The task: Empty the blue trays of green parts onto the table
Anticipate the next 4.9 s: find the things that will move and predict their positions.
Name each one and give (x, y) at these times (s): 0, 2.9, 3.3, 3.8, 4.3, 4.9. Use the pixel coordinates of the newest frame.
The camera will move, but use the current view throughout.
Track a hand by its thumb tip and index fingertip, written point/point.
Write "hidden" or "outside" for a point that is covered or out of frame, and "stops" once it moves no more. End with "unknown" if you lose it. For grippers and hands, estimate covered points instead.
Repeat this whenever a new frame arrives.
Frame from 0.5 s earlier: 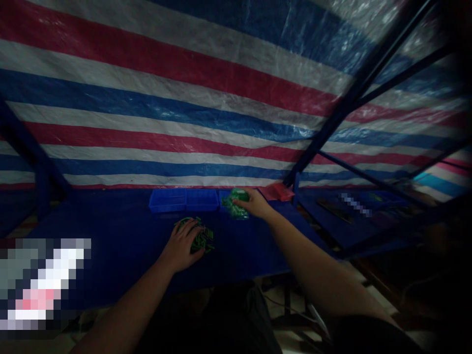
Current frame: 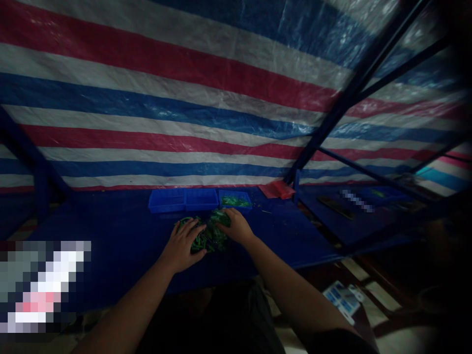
bunch of bagged green parts: (235, 202) (229, 199) (232, 198) (239, 188) (201, 229) (179, 221)
left hand: (203, 249)/(206, 226) (202, 245)/(202, 230) (201, 245)/(202, 230) (201, 244)/(200, 226) (192, 237)/(180, 212) (181, 223)/(170, 210)
right hand: (217, 224)/(220, 211) (230, 203)/(229, 200) (233, 202)/(232, 200) (234, 189)/(234, 186) (197, 219)/(194, 216) (183, 223)/(179, 211)

